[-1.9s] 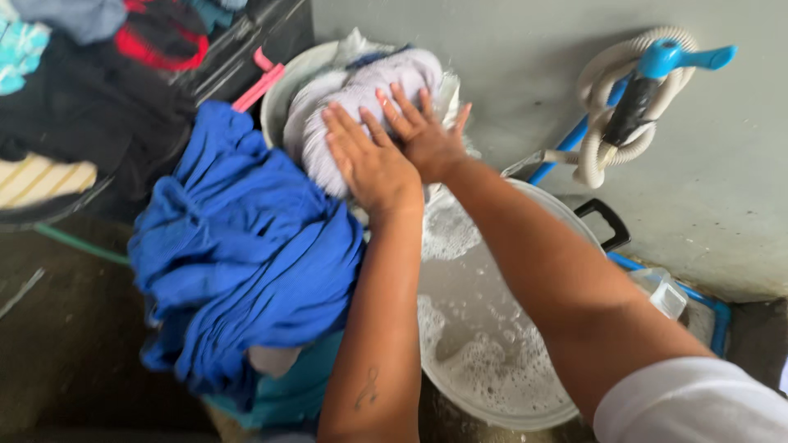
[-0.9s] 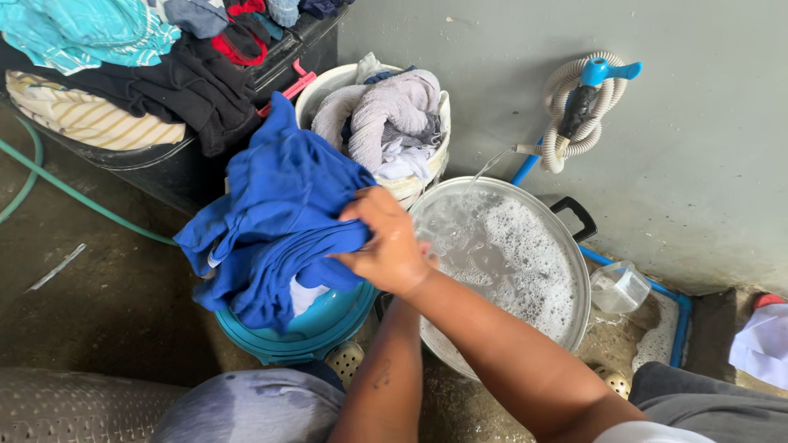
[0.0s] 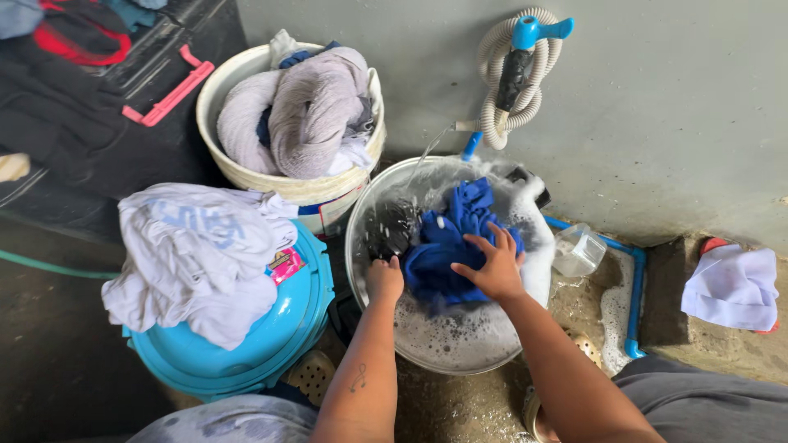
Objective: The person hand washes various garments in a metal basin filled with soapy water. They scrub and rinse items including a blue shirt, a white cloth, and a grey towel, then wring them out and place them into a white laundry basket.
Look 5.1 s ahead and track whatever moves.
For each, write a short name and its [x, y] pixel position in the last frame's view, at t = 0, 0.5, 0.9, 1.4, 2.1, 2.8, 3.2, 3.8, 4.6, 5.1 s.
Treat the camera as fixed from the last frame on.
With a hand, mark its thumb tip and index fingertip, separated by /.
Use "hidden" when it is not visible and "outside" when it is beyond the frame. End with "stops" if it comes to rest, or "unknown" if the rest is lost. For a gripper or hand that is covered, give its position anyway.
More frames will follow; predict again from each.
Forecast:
blue shirt: [456, 246] [472, 255] [475, 259] [435, 233] stops
black garment: [392, 230] [392, 230] [392, 230] [392, 230] [436, 215] [432, 208] [397, 226] [444, 205] [408, 227] [422, 223]
left hand: [396, 258]/[384, 261] [429, 262]/[413, 228] [414, 303]/[405, 287] [419, 212]/[407, 185] [416, 222]/[422, 214] [409, 210]/[394, 202] [390, 202]/[429, 209] [412, 185]/[399, 201] [393, 244]/[380, 217] [392, 213]/[375, 201]
right hand: [453, 265]/[466, 232] [458, 304]/[468, 276] [459, 312]/[459, 300] [438, 213]/[444, 178] [447, 246]/[448, 211] [436, 217]/[448, 206] [381, 283]/[383, 253] [477, 204]/[486, 195] [409, 216]/[409, 196] [461, 202]/[480, 195]

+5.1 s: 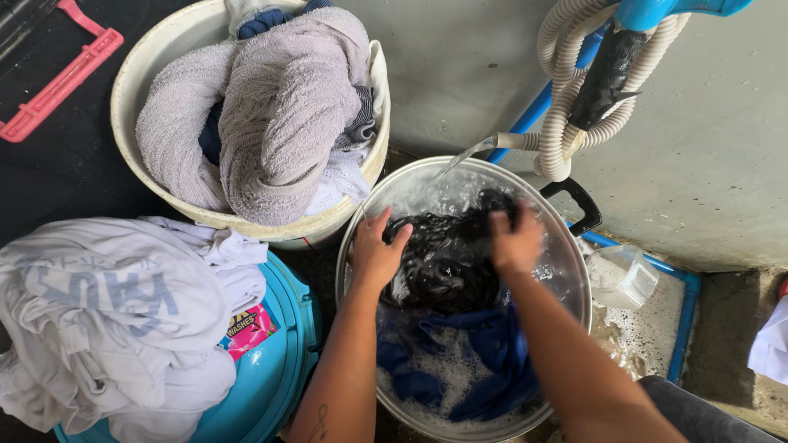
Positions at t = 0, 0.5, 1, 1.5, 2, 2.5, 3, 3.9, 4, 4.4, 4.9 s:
black garment: [447, 255] [420, 280] [468, 239] [444, 242] [433, 229] [425, 227] [479, 227] [427, 285] [423, 284] [483, 227] [512, 263]
left hand: [408, 232]/[387, 212] [385, 236]/[420, 236] [455, 193]/[443, 182] [396, 286]/[377, 268] [408, 236]/[396, 219] [422, 206]/[435, 214] [444, 226]/[412, 203] [414, 306]/[383, 271] [414, 299]/[380, 260] [459, 261]/[450, 214] [480, 236]/[481, 211]
right hand: [495, 218]/[518, 208] [362, 335]/[376, 310] [494, 202]/[520, 192] [436, 264]/[447, 252] [420, 264]/[433, 249] [418, 254]/[438, 255] [529, 209]/[543, 205] [456, 279]/[459, 266] [456, 268]/[455, 250] [640, 233]/[573, 172] [582, 253]/[516, 232]

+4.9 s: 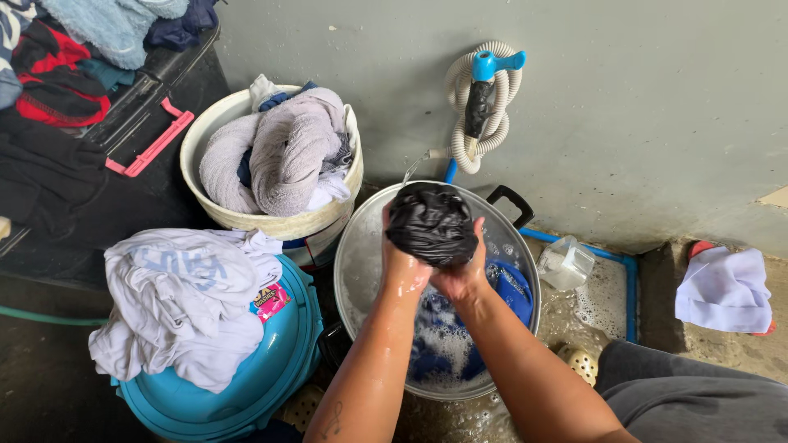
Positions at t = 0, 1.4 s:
left hand: [407, 209]/[407, 195] [470, 294]/[471, 287]
right hand: [477, 214]/[435, 208] [410, 212]/[415, 211]

